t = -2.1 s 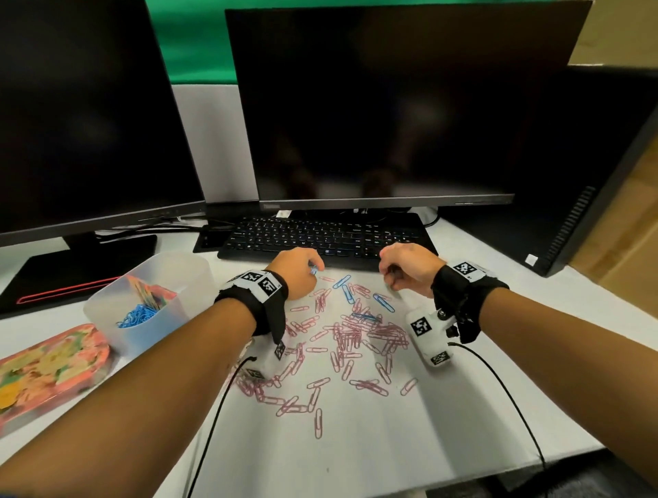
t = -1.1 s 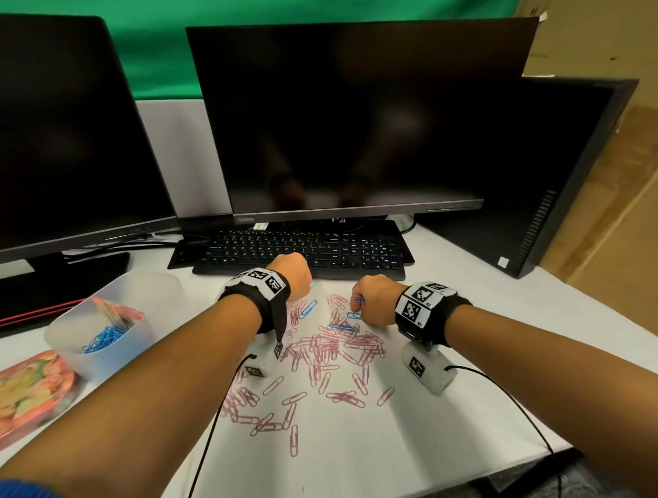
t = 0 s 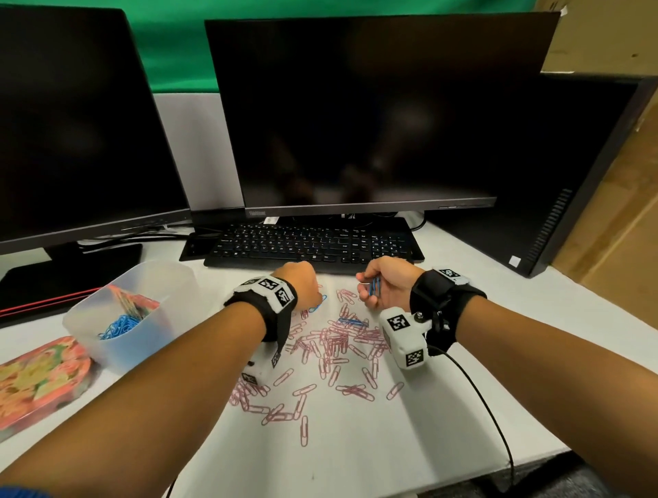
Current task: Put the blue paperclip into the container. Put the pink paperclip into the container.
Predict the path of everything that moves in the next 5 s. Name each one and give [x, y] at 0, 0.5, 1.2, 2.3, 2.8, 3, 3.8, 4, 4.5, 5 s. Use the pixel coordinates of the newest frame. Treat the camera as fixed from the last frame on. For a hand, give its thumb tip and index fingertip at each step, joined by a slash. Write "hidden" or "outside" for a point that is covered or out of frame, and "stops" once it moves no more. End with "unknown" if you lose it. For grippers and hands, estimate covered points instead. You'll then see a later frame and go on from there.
bunch of blue paperclips: [318, 303] [322, 298] [185, 252] hidden hidden hidden hidden hidden hidden hidden
bunch of blue paperclips: [373, 286] [352, 306] [273, 267] hidden hidden hidden hidden hidden hidden hidden
bunch of pink paperclips: hidden hidden hidden hidden hidden hidden [290, 339] [288, 339] [278, 328] [231, 288]
bunch of pink paperclips: hidden hidden hidden hidden hidden hidden [303, 337] [307, 338] [298, 325] [306, 311]
left hand: [321, 296]/[311, 297] [310, 299]/[307, 304] [198, 243]/[208, 249] [210, 297]/[215, 303] [268, 308]/[269, 287] [281, 329]/[289, 314] [283, 353]/[288, 326] [286, 358]/[274, 313] [271, 328]/[276, 320] [219, 273]/[226, 279]
right hand: [368, 279]/[361, 280] [354, 308]/[356, 320] [269, 263]/[274, 272] [321, 288]/[326, 291] [311, 304]/[304, 281] [308, 322]/[292, 305] [317, 332]/[307, 335] [313, 351]/[320, 301] [310, 324]/[294, 320] [318, 318]/[297, 313]

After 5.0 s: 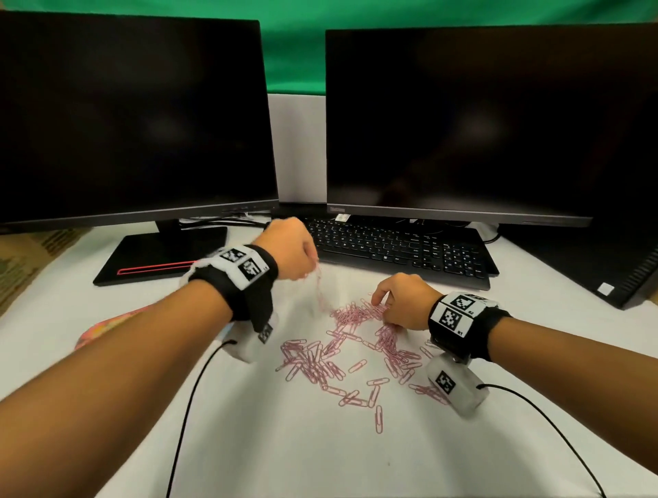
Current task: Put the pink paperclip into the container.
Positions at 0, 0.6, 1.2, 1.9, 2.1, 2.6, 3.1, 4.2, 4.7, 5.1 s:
translucent divided plastic container: [233, 291] [233, 291] [247, 304] [257, 280] [250, 283] [251, 274] stops
bunch of pink paperclips: [318, 275] [255, 222] hidden hidden hidden hidden hidden hidden hidden hidden
bunch of pink paperclips: [380, 308] [387, 307] [364, 291] [283, 225] hidden hidden hidden hidden hidden hidden
bunch of pink paperclips: hidden hidden hidden hidden hidden hidden [342, 350] [366, 340] [357, 324] [325, 266]
bunch of pink paperclips: hidden hidden hidden hidden hidden hidden [393, 348] [382, 339] [396, 324] [398, 307]
left hand: [309, 260]/[315, 266] [254, 210]/[256, 212] [284, 280]/[269, 272] [270, 263]/[280, 259] [264, 252]/[270, 257] [318, 308]/[320, 280] [330, 362]/[347, 320] [367, 357]/[364, 328] [346, 323]/[355, 323] [322, 269]/[320, 270]
right hand: [391, 316]/[371, 309] [399, 313]/[382, 309] [375, 294]/[359, 288] [290, 233]/[281, 228] [275, 242]/[270, 238] [372, 297]/[367, 293] [422, 332]/[390, 311] [386, 348]/[384, 327] [405, 331]/[401, 327] [407, 314]/[400, 313]

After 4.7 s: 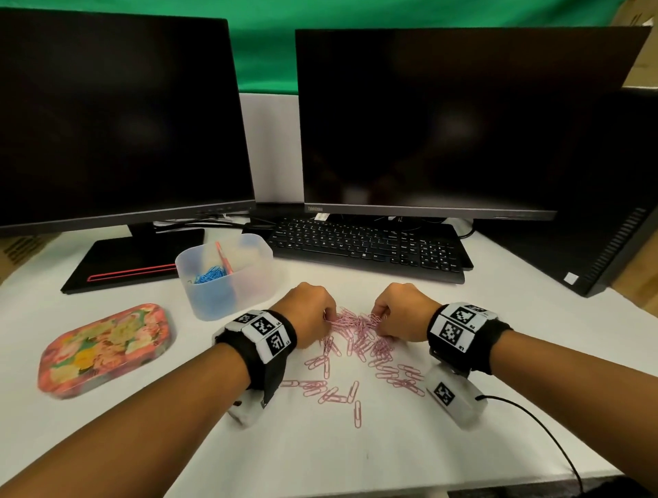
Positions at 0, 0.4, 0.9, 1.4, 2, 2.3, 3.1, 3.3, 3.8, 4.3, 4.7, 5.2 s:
bunch of pink paperclips: [335, 321] [301, 265] [247, 236] hidden hidden hidden hidden hidden hidden hidden hidden hidden
bunch of pink paperclips: [374, 320] [375, 303] [365, 290] [268, 224] hidden hidden hidden hidden hidden hidden hidden hidden
bunch of pink paperclips: hidden [330, 331] [330, 331] [330, 331] [330, 331] [330, 331] [349, 342] [341, 338] [328, 324] [251, 241] hidden hidden
bunch of pink paperclips: hidden [362, 339] [362, 339] [362, 339] [362, 339] [362, 339] [367, 348] [355, 335] [355, 316] [338, 273] [269, 220] hidden
left hand: [325, 322]/[334, 321] [299, 268]/[296, 269] [240, 242]/[240, 243] [227, 243]/[231, 243] [273, 361]/[270, 343] [305, 359]/[305, 338] [351, 365]/[348, 327] [336, 342]/[341, 332] [317, 321]/[331, 323] [253, 237]/[261, 235] [231, 232]/[238, 223] [269, 330]/[270, 313]
right hand: [382, 327]/[379, 323] [384, 310]/[377, 309] [369, 298]/[368, 296] [274, 233]/[273, 231] [284, 255]/[280, 252] [342, 321]/[329, 302] [365, 377]/[365, 342] [353, 344]/[351, 329] [364, 315]/[356, 322] [337, 275]/[338, 276] [274, 224]/[273, 225] [259, 242]/[259, 237]

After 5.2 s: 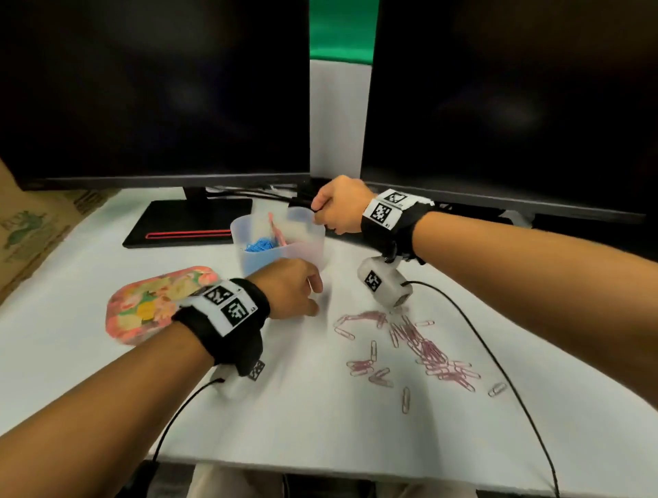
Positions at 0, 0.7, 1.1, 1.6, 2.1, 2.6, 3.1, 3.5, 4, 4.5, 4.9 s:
bunch of pink paperclips: [366, 318] [389, 342] [393, 342] [406, 343] [390, 323] [353, 252] [294, 236] hidden hidden hidden hidden
bunch of pink paperclips: [430, 354] [417, 353] [429, 353] [419, 342] [411, 324] [405, 293] [351, 229] [298, 212] hidden hidden hidden
bunch of pink paperclips: hidden hidden hidden hidden hidden [373, 352] [373, 352] [373, 352] [373, 352] [384, 361] [383, 365]
bunch of pink paperclips: hidden hidden hidden hidden hidden [399, 330] [399, 330] [399, 330] [399, 330] [417, 356] [417, 352]
left hand: [320, 307]/[320, 290] [375, 356]/[387, 335] [376, 397]/[364, 323] [413, 376]/[403, 327] [384, 324]/[387, 322] [358, 252]/[348, 259] [304, 230]/[302, 223] [283, 224]/[283, 223] [344, 298]/[342, 285] [374, 361]/[405, 344] [368, 350]/[377, 339]
right hand: [316, 217]/[316, 212] [418, 345]/[388, 336] [488, 400]/[468, 343] [424, 356]/[411, 320] [417, 326]/[418, 337] [415, 296]/[417, 309] [357, 236]/[367, 247] [304, 218]/[309, 221] [374, 264]/[362, 260] [447, 355]/[398, 344] [436, 353]/[424, 341]

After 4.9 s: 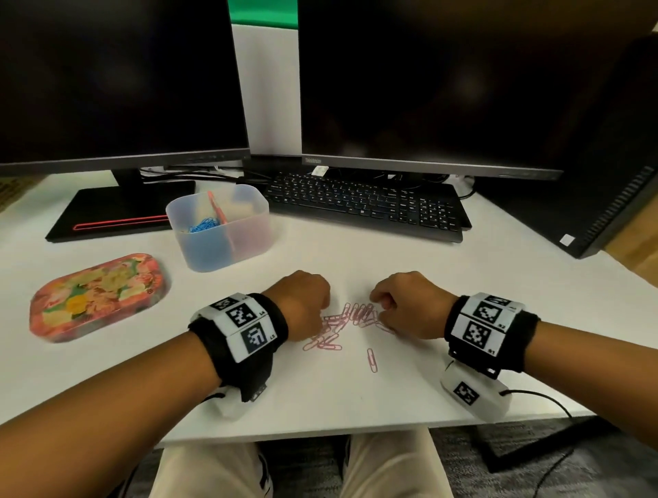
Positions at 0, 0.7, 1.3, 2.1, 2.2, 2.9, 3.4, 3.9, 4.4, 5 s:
bunch of pink paperclips: [331, 329] [344, 324] [332, 300] hidden hidden hidden hidden hidden hidden hidden
bunch of pink paperclips: [365, 314] [359, 316] [343, 299] [332, 270] [315, 246] hidden hidden hidden hidden hidden
small bunch of pink paperclips: hidden hidden hidden [332, 295] [332, 295] [332, 295] [315, 326] [336, 319] [347, 315] [345, 309]
small bunch of pink paperclips: hidden hidden hidden [348, 302] [348, 302] [348, 302] [354, 307] [361, 312] [363, 315] [354, 309]
left hand: [316, 317]/[325, 306] [334, 324]/[338, 319] [325, 300]/[328, 302] [249, 195]/[244, 201] [243, 199]/[240, 199] [301, 315]/[295, 299] [304, 318]/[299, 321] [325, 320]/[318, 315] [348, 318]/[348, 308] [344, 308]/[339, 307]
right hand: [381, 312]/[371, 302] [352, 335]/[352, 306] [346, 303]/[344, 306] [338, 271]/[338, 274] [322, 247]/[322, 251] [284, 208]/[274, 219] [353, 300]/[333, 306] [371, 324]/[347, 304] [361, 325]/[363, 317] [359, 305]/[360, 312]

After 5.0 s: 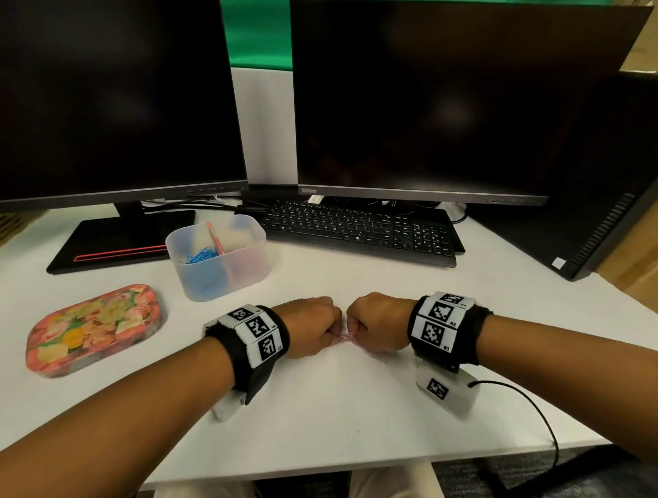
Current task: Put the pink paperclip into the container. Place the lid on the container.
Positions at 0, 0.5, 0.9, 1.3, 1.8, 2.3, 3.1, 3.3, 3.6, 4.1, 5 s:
floral pink lid: [95, 329] [95, 329] [95, 329] [95, 329] [95, 329] [95, 329] [95, 329] [95, 329] [95, 329] [106, 303] [229, 224]
small bunch of pink paperclips: [341, 337] [313, 328] hidden hidden hidden hidden hidden hidden hidden hidden hidden
small bunch of pink paperclips: [351, 337] [344, 306] [259, 220] hidden hidden hidden hidden hidden hidden hidden hidden
left hand: [340, 336]/[335, 335] [307, 321]/[308, 327] [229, 222]/[237, 231] [235, 226]/[246, 231] [337, 327]/[335, 319] [346, 326]/[325, 327] [236, 223]/[242, 234] [225, 214]/[235, 226] [149, 269]/[152, 252] [121, 340]/[113, 277] [239, 252]/[231, 205]
right hand: [355, 333]/[356, 340] [353, 301]/[348, 312] [266, 222]/[276, 231] [268, 225]/[264, 234] [370, 365]/[382, 347] [372, 342]/[374, 350] [360, 348]/[353, 357] [331, 311]/[319, 323] [252, 222]/[244, 227] [247, 221]/[254, 221] [257, 223]/[258, 228]

